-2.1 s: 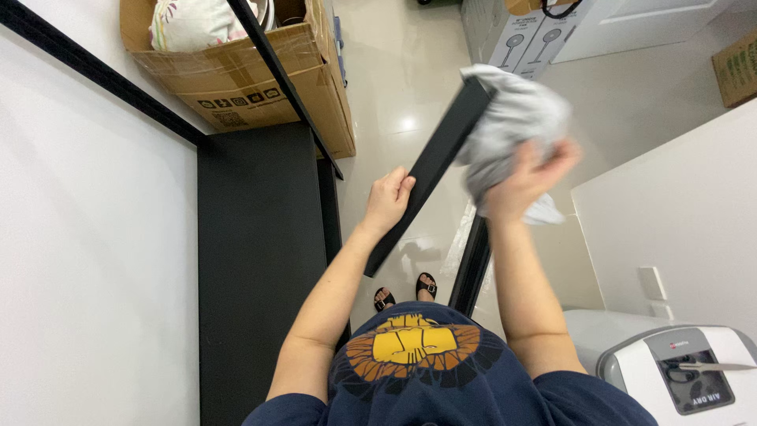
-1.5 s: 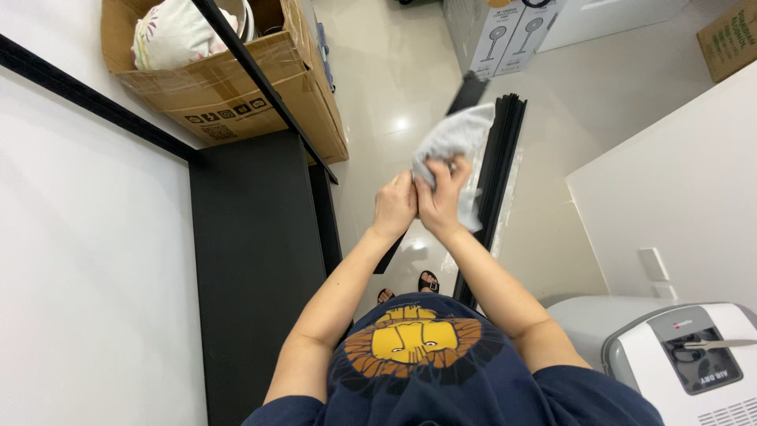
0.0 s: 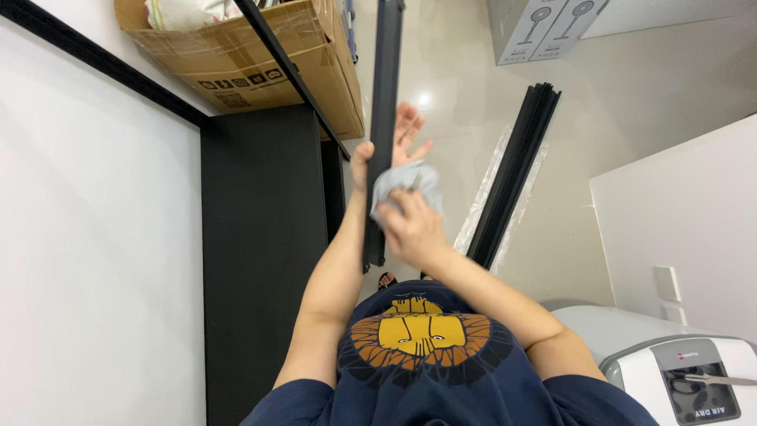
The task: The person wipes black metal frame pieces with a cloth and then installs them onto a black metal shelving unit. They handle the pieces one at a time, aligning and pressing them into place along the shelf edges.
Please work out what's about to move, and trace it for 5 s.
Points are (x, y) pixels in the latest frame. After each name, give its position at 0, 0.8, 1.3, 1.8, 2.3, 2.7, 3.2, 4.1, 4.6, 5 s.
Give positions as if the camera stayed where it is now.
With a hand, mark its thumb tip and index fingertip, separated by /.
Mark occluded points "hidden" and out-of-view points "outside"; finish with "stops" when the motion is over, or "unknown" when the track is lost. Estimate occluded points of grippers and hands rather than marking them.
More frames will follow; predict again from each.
light gray cloth: (406, 189) (374, 159) (509, 82) (450, 116) (434, 95) (462, 127) (406, 184) (269, 214) (258, 228) (258, 228)
short black metal bar: (382, 130) (376, 179) (377, 196) (400, 210) (392, 191) (395, 182) (378, 158) (267, 280) (257, 304) (264, 314)
left hand: (372, 149)/(405, 107) (377, 165)/(375, 139) (358, 193)/(389, 186) (392, 207)/(409, 209) (388, 184)/(402, 174) (380, 173)/(404, 174) (368, 138)/(371, 132) (275, 277)/(276, 287) (270, 305)/(256, 312) (283, 323)/(259, 323)
right hand: (385, 222)/(380, 208) (386, 186)/(381, 166) (553, 65)/(547, 37) (472, 106)/(480, 96) (426, 168)/(412, 140) (494, 108)/(495, 79) (401, 237)/(388, 225) (266, 208)/(260, 191) (313, 275)/(305, 252) (355, 280)/(353, 273)

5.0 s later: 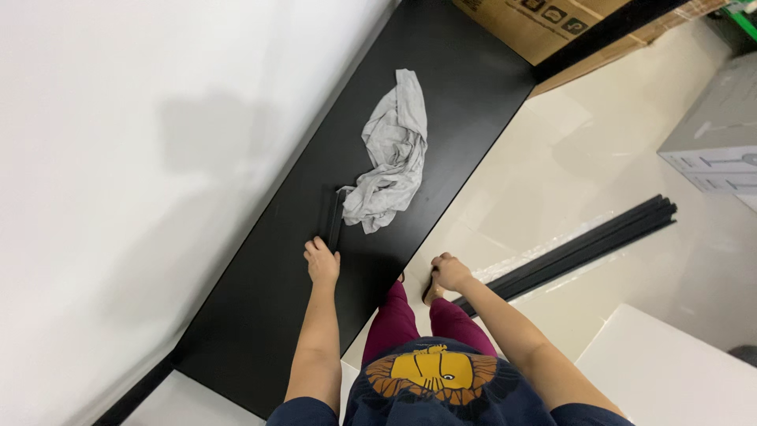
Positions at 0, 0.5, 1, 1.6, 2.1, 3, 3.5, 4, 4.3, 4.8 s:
short black metal bar: (328, 237) (321, 237) (316, 267) stops
long black metal rail: hidden hidden hidden hidden hidden hidden (553, 264) (580, 261) (629, 252) outside
left hand: (337, 255)/(315, 238) (330, 250)/(309, 233) (367, 276)/(348, 253) (471, 330)/(483, 301) (516, 315)/(532, 302) (513, 280)/(515, 276) (507, 261)/(508, 257) (536, 263)/(535, 260) (635, 270)/(629, 253) outside
right hand: (434, 273)/(432, 262) (443, 287)/(445, 279) (471, 304)/(471, 294) (525, 370)/(524, 361) (519, 371)/(515, 367) (511, 293)/(509, 291) (504, 280)/(506, 281) (532, 296)/(547, 300) (569, 311)/(580, 312) (653, 312)/(692, 315)

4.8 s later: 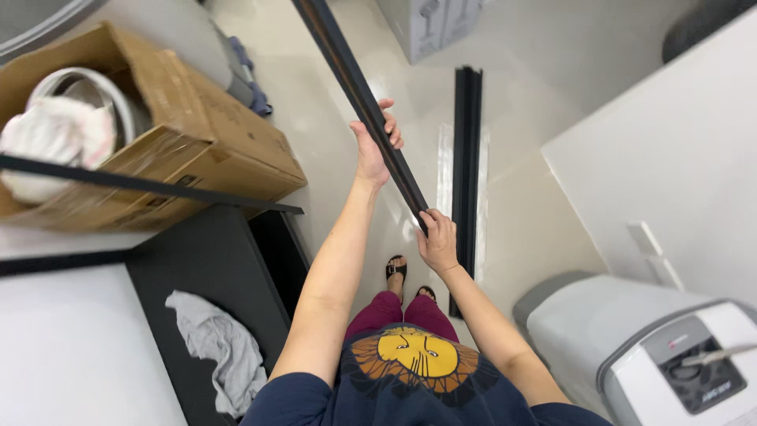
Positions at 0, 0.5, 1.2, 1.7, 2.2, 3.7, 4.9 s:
long black metal rail: (373, 118) (334, 141) (331, 162) (319, 168) (311, 196) (599, 180) (712, 158)
left hand: (347, 123)/(390, 102) (297, 184)/(346, 142) (315, 244)/(348, 194) (312, 268)/(350, 212) (293, 287)/(336, 228) (627, 194)/(649, 218) outside
right hand: (419, 230)/(423, 211) (408, 255)/(408, 227) (398, 276)/(394, 244) (395, 278)/(389, 250) (380, 277)/(375, 250) outside (746, 186)/(744, 181)

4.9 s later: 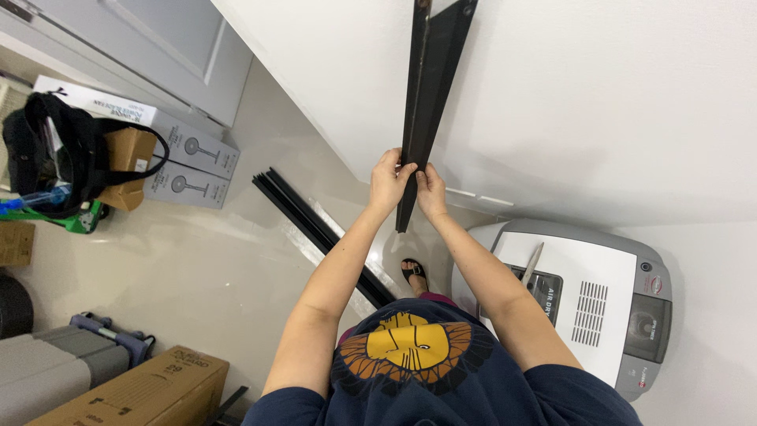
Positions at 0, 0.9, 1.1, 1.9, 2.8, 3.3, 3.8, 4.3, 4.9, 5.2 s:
long black metal rail: (421, 130) (428, 158) (382, 259) stops
left hand: (414, 164)/(406, 151) (414, 180)/(400, 157) (390, 201)/(377, 176) (325, 378)/(321, 366) (366, 345)/(367, 341) (370, 326)/(372, 323) (366, 322)/(367, 320) (367, 324)/(368, 321) (369, 324)/(370, 322) (377, 323)/(379, 321)
right hand: (419, 171)/(417, 168) (427, 191)/(430, 179) (444, 215)/(452, 199) (354, 342)/(361, 328) (394, 345)/(395, 340) (397, 325)/(402, 317) (399, 322)/(400, 317) (402, 323)/(404, 316) (402, 324)/(402, 319) (397, 318)/(395, 313)

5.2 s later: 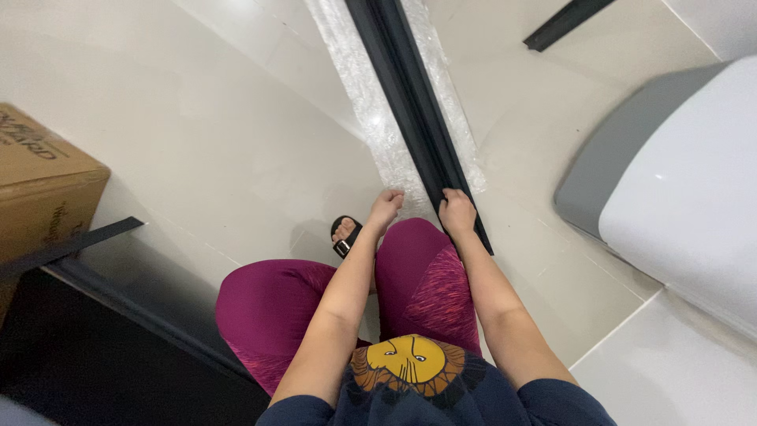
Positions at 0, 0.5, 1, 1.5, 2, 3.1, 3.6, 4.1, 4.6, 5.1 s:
long black metal rail: (400, 89) (397, 87) (386, 87) (376, 88) (369, 56) hidden hidden outside outside outside
left hand: (402, 195)/(404, 192) (419, 195)/(419, 190) (424, 188)/(422, 184) (423, 193)/(418, 185) (434, 181)/(424, 169) unknown
right hand: (444, 198)/(444, 188) (443, 198)/(442, 189) (426, 212)/(423, 208) (423, 222)/(436, 199) (429, 242)/(455, 185) unknown

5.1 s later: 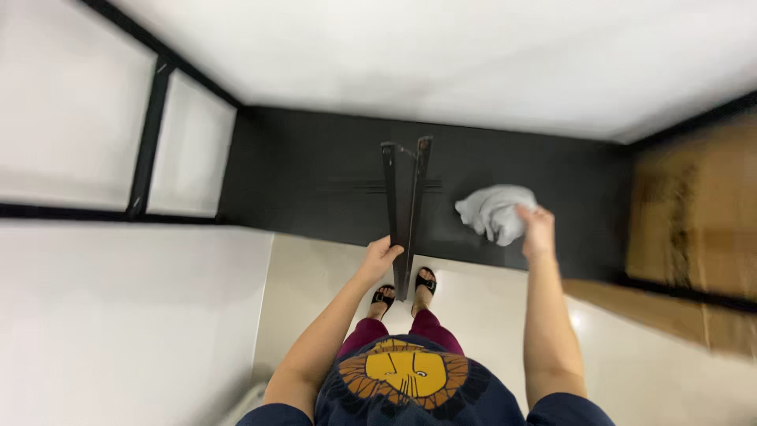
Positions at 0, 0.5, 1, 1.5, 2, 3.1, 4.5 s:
light gray cloth: (497, 213) (535, 292) outside outside outside outside outside
long black metal rail: (403, 219) (507, 261) (527, 363) (616, 425) outside outside outside
left hand: (401, 247)/(406, 241) (457, 284)/(464, 284) (487, 362)/(498, 362) (559, 416)/(558, 412) outside outside outside
right hand: (517, 205)/(515, 203) (485, 288)/(493, 279) outside outside outside outside outside

